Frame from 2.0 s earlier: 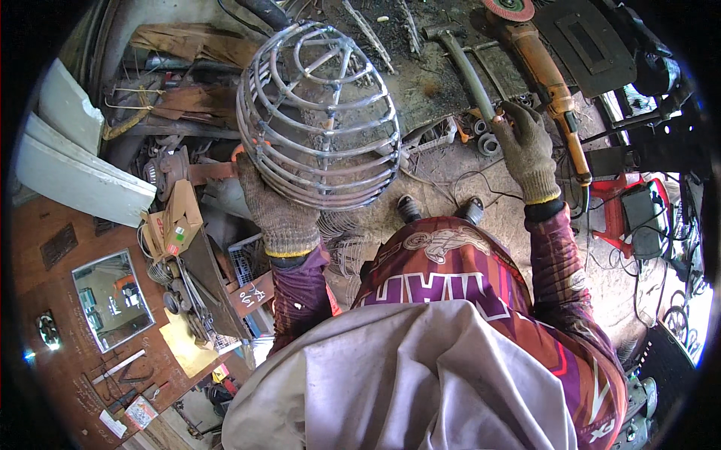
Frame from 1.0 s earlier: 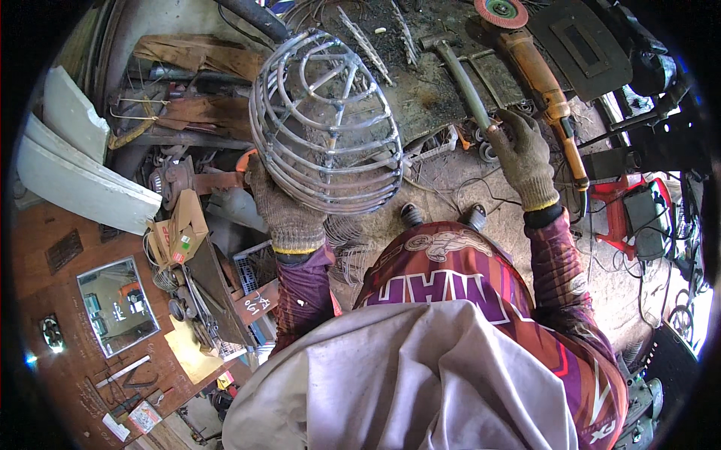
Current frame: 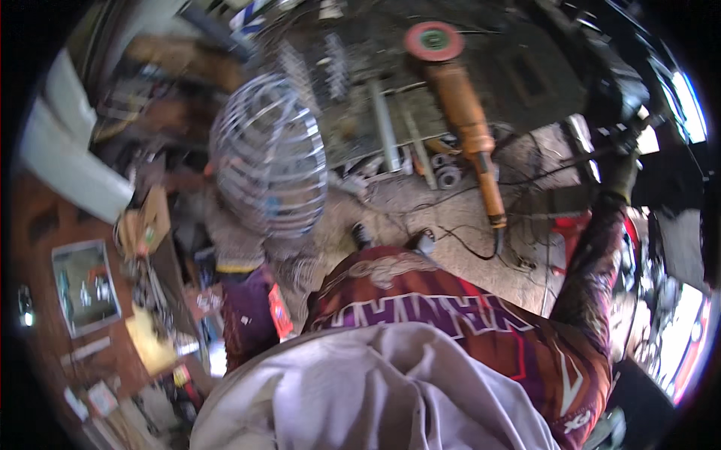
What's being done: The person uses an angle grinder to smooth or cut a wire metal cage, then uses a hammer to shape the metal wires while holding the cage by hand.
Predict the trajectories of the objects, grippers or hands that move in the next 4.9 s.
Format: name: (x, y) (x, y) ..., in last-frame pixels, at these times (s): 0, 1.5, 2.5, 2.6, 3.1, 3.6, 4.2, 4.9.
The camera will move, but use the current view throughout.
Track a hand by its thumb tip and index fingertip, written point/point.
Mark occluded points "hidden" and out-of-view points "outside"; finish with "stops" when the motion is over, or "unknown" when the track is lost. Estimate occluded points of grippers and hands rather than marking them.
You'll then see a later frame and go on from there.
domed wire cage: (270, 155) (260, 183) (253, 176) (253, 178) (254, 181) (265, 181) (272, 183) (258, 192)
pointed chipping hammer: (411, 126) (411, 126) (411, 126) (411, 126) (411, 126) (411, 126) (411, 126) (417, 87)
hammer with steel pipe handle: (382, 118) (382, 118) (382, 118) (382, 118) (382, 118) (382, 118) (379, 124) (337, 153)
welding electrode holder with cable: (620, 139) (438, 251) (640, 158) (639, 151) (626, 130) (606, 129) stops
left hand: (205, 185)/(225, 162) (217, 162)/(231, 158) (210, 178)/(234, 167) (210, 180)/(232, 169) (209, 184)/(226, 171) (222, 179)/(234, 168) (224, 176)/(233, 170) (209, 175)/(218, 170)
right hand: (621, 135)/(613, 123) (431, 279)/(433, 267) (643, 152)/(647, 146) (656, 148)/(647, 135) (626, 130)/(629, 128) (523, 162)/(532, 144) (421, 139)/(434, 143) (421, 119)/(431, 109)

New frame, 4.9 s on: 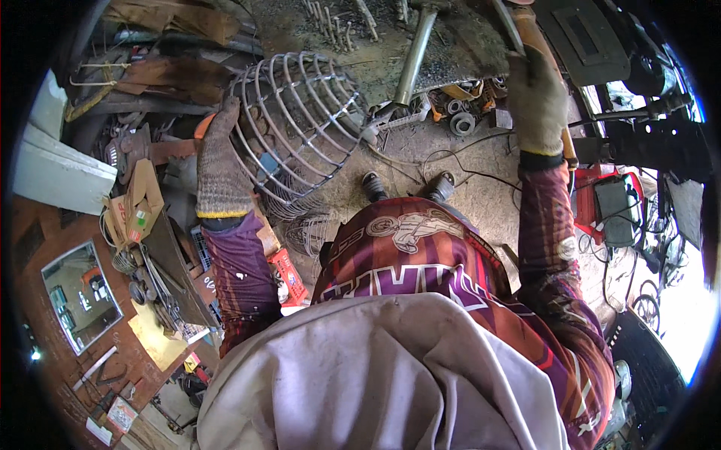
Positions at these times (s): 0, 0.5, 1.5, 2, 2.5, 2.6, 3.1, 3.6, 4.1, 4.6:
domed wire cage: (297, 126) (274, 123) (291, 114) (294, 113) (293, 113) (295, 116) (296, 113) stops
pointed chipping hammer: (507, 25) (446, 103) (400, 91) (386, 95) (383, 94) (393, 94) (398, 88) (401, 102) (409, 93) (386, 93)
left hand: (230, 107)/(240, 103) (204, 76)/(219, 73) (245, 127)/(253, 117) (248, 123)/(253, 113) (247, 125)/(253, 115) (248, 125)/(253, 116) (250, 127)/(254, 121) (250, 129)/(256, 123) (251, 133)/(257, 125) (259, 142)/(259, 132)
right hand: (515, 55)/(520, 49) (448, 144)/(445, 132) (401, 141)/(405, 120) (385, 146)/(398, 122) (382, 147)/(396, 120) (381, 149)/(392, 124) (381, 149)/(396, 122) (390, 154)/(400, 127) (395, 149)/(403, 126) (396, 142)/(395, 119)

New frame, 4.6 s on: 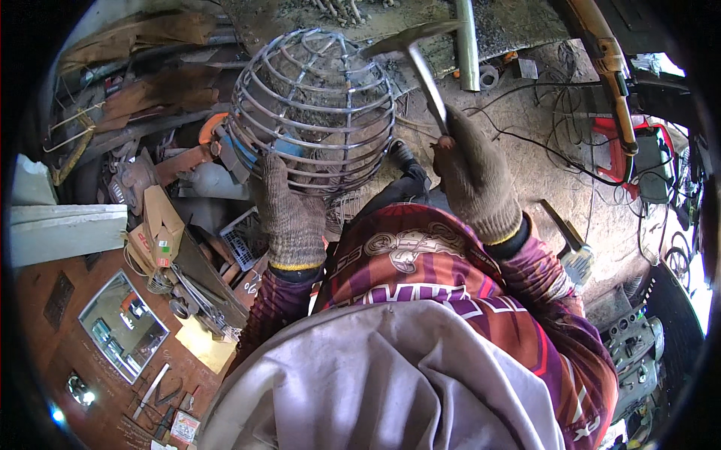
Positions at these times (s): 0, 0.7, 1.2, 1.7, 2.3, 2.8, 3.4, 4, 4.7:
domed wire cage: (313, 110) (312, 111) (310, 110) (312, 110) (309, 107) (309, 102) stops
pointed chipping hammer: (422, 74) (466, 85) (469, 96) (475, 97) (435, 87) (486, 83) (465, 84) (467, 67) (461, 70)
left hand: (270, 159)/(267, 141) (263, 153)/(262, 137) (257, 153)/(256, 133) (256, 151)/(257, 132) (257, 151)/(260, 132) (246, 150)/(260, 120) (250, 146)/(259, 115) (264, 159)/(271, 128) (267, 158)/(277, 129)
right hand: (446, 138)/(438, 105) (452, 150)/(448, 117) (449, 156)/(452, 127) (445, 162)/(444, 137) (441, 152)/(441, 123) (458, 152)/(458, 121) (441, 153)/(442, 126) (454, 137)/(450, 104) (454, 140)/(446, 106)

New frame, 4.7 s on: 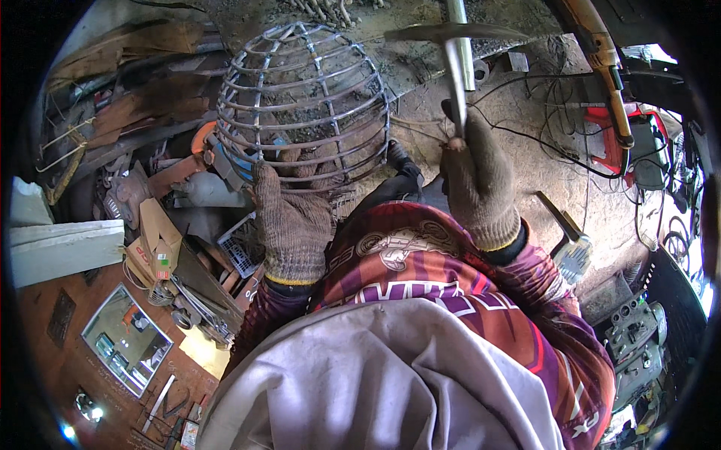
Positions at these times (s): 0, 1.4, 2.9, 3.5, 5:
domed wire cage: (303, 107) (303, 101) (300, 91) stops
pointed chipping hammer: (454, 72) (423, 92) (445, 50) (446, 81) (421, 95)
left hand: (262, 170)/(270, 140) (245, 158)/(256, 122) (244, 151)/(265, 115) stops
right hand: (449, 144)/(440, 110) (438, 160)/(437, 135) (450, 117)/(441, 96) (441, 155)/(438, 132) (431, 158)/(429, 133)

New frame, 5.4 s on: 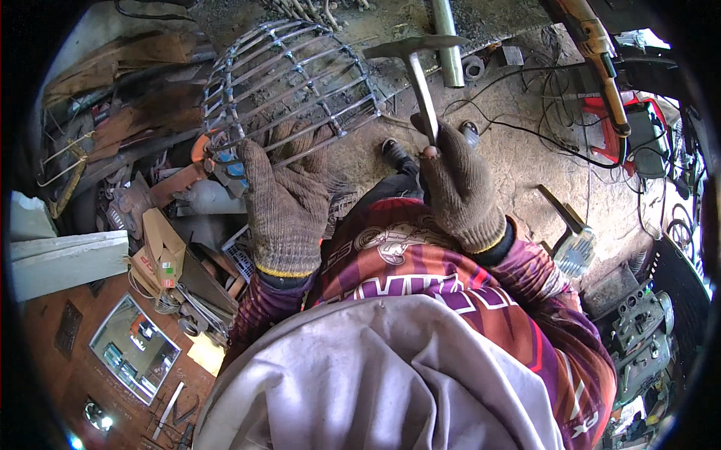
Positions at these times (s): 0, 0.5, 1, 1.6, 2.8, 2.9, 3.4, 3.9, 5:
domed wire cage: (291, 94) (289, 94) (290, 94) (286, 94) (211, 81) (197, 87) (229, 66) (261, 49) outside
pointed chipping hammer: (420, 85) (426, 73) (423, 88) (448, 68) (496, 2) outside outside outside outside
left hand: (239, 153)/(259, 121) (237, 150)/(258, 117) (239, 148)/(258, 118) (250, 149)/(268, 117) (164, 190)/(172, 155) (150, 198)/(154, 164) (142, 177)/(150, 135) (133, 147)/(158, 93) (118, 65)/(156, 6)
right hand: (421, 151)/(419, 123) (429, 147)/(426, 129) (430, 154)/(425, 134) (452, 137)/(440, 110) (513, 71)/(511, 46) (508, 38)/(507, 17) outside (515, 49)/(526, 21) (522, 122)/(525, 96)

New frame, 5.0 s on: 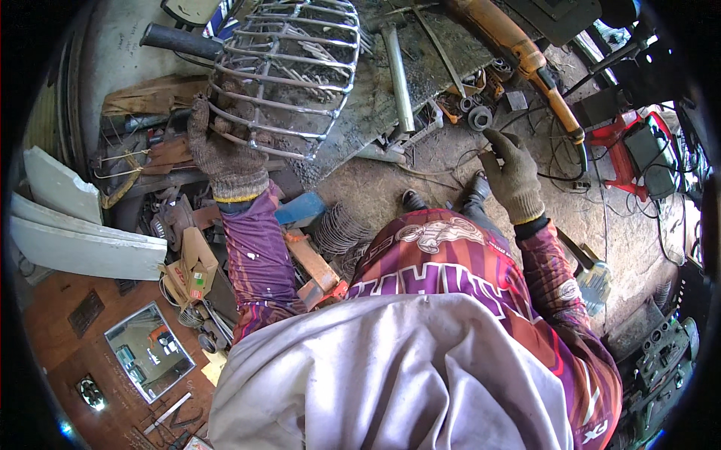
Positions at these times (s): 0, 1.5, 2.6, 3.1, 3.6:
domed wire cage: (285, 74) (330, 60) (327, 58) (328, 63) (315, 70)
hammer with steel pipe handle: (398, 74) (398, 74) (401, 7) (408, 24) (408, 24)
left hand: (194, 109)/(217, 81) (254, 65)/(281, 52) (255, 123)/(285, 104) (251, 98)/(285, 79) (288, 130)/(276, 118)
right hand: (487, 154)/(488, 130) (482, 152)/(480, 134) (415, 32)/(427, 37) (488, 161)/(493, 142) (635, 149)/(628, 128)

